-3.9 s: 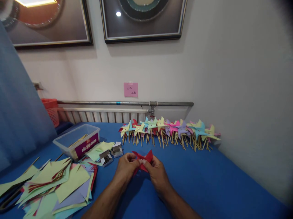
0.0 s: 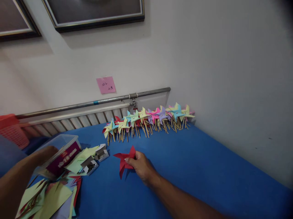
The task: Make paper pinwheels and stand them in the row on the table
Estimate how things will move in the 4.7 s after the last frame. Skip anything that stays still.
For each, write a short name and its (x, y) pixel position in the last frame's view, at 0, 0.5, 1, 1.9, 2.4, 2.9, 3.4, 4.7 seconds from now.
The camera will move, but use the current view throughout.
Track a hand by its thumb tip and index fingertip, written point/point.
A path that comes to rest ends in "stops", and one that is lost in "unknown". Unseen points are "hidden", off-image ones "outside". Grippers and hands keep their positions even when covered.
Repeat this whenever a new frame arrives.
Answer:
red paper pinwheel: (126, 161) (126, 160) (128, 157) (133, 152) (134, 151) (131, 153) stops
right hand: (125, 159)/(126, 159) (125, 159)/(126, 158) (126, 156)/(127, 155) (130, 150)/(133, 149) (130, 149)/(134, 149) (127, 152)/(131, 150) stops

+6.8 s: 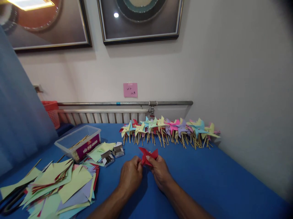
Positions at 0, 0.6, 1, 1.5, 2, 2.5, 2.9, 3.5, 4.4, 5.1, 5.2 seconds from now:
red paper pinwheel: (148, 156) (148, 156) (148, 156) (148, 156) (148, 156) (148, 156) (148, 156) (152, 155) (141, 147) (135, 144) (135, 144)
thin wooden stick: hidden hidden hidden hidden hidden hidden hidden (144, 165) (139, 161) (138, 154) (139, 154)
left hand: (139, 162)/(141, 166) (139, 162)/(142, 166) (139, 162)/(141, 166) (139, 162)/(142, 166) (139, 162)/(142, 166) (140, 162)/(142, 166) (140, 162)/(143, 166) (141, 166)/(142, 170) (139, 159)/(138, 163) (143, 157)/(139, 161) (143, 157)/(140, 161)
right hand: (146, 155)/(146, 154) (146, 155)/(148, 153) (146, 155)/(147, 153) (145, 155)/(147, 153) (146, 155)/(147, 153) (146, 154)/(148, 153) (147, 154)/(148, 153) (149, 154)/(151, 153) (148, 152)/(149, 156) (141, 167)/(140, 171) (141, 166)/(140, 171)

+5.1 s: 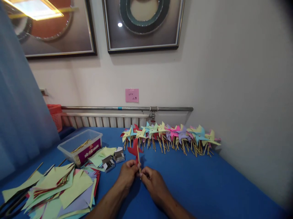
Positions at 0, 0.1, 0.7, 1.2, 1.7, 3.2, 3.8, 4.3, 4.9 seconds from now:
red paper pinwheel: (136, 150) (136, 149) (141, 149) (141, 150) (141, 149) (140, 149) (147, 132) (145, 133) (146, 134)
thin wooden stick: (139, 161) (139, 160) (140, 162) (140, 164) (140, 162) (141, 162) (147, 144) (144, 145) (145, 146)
left hand: (143, 163)/(139, 168) (144, 163)/(140, 168) (145, 166)/(140, 169) (145, 166)/(140, 169) (143, 165)/(140, 169) (141, 167)/(141, 174) (141, 169)/(141, 175) (142, 170)/(142, 175) (132, 170)/(134, 172)
right hand: (141, 173)/(140, 178) (141, 173)/(140, 178) (141, 172)/(141, 177) (141, 173)/(141, 177) (141, 173)/(142, 177) (143, 172)/(143, 177) (148, 148)/(148, 151) (145, 150)/(146, 154) (143, 171)/(146, 180)

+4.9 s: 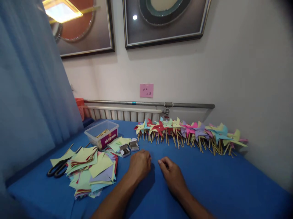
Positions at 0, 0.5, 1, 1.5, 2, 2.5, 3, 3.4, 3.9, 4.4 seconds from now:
pale yellow paper square: (101, 165) (102, 161) (105, 162) (160, 153) (160, 159) (158, 158) (159, 159) (160, 160) (160, 161) (162, 162)
left hand: (148, 158)/(149, 160) (99, 169)/(100, 173) (101, 162)/(103, 164) (159, 160)/(161, 164) (152, 151)/(151, 154) (155, 153)/(151, 155) (150, 152)/(152, 154) (152, 156)/(157, 158) (154, 157)/(159, 161) (155, 160)/(161, 161)
right hand: (158, 160)/(160, 168) (154, 164)/(157, 172) (154, 165)/(157, 173) (164, 155)/(160, 158) (164, 154)/(158, 151) (159, 155)/(155, 154) (159, 155)/(155, 156) (160, 154)/(156, 157) (159, 155)/(155, 156) (159, 157)/(156, 156)

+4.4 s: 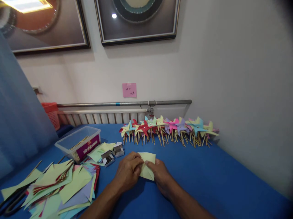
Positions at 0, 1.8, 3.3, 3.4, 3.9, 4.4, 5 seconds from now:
left hand: (139, 164)/(146, 164) (139, 168)/(147, 164) (142, 164)/(143, 168) (141, 164)/(142, 167) (140, 162)/(142, 166) (138, 162)/(140, 164) (142, 163)/(137, 167)

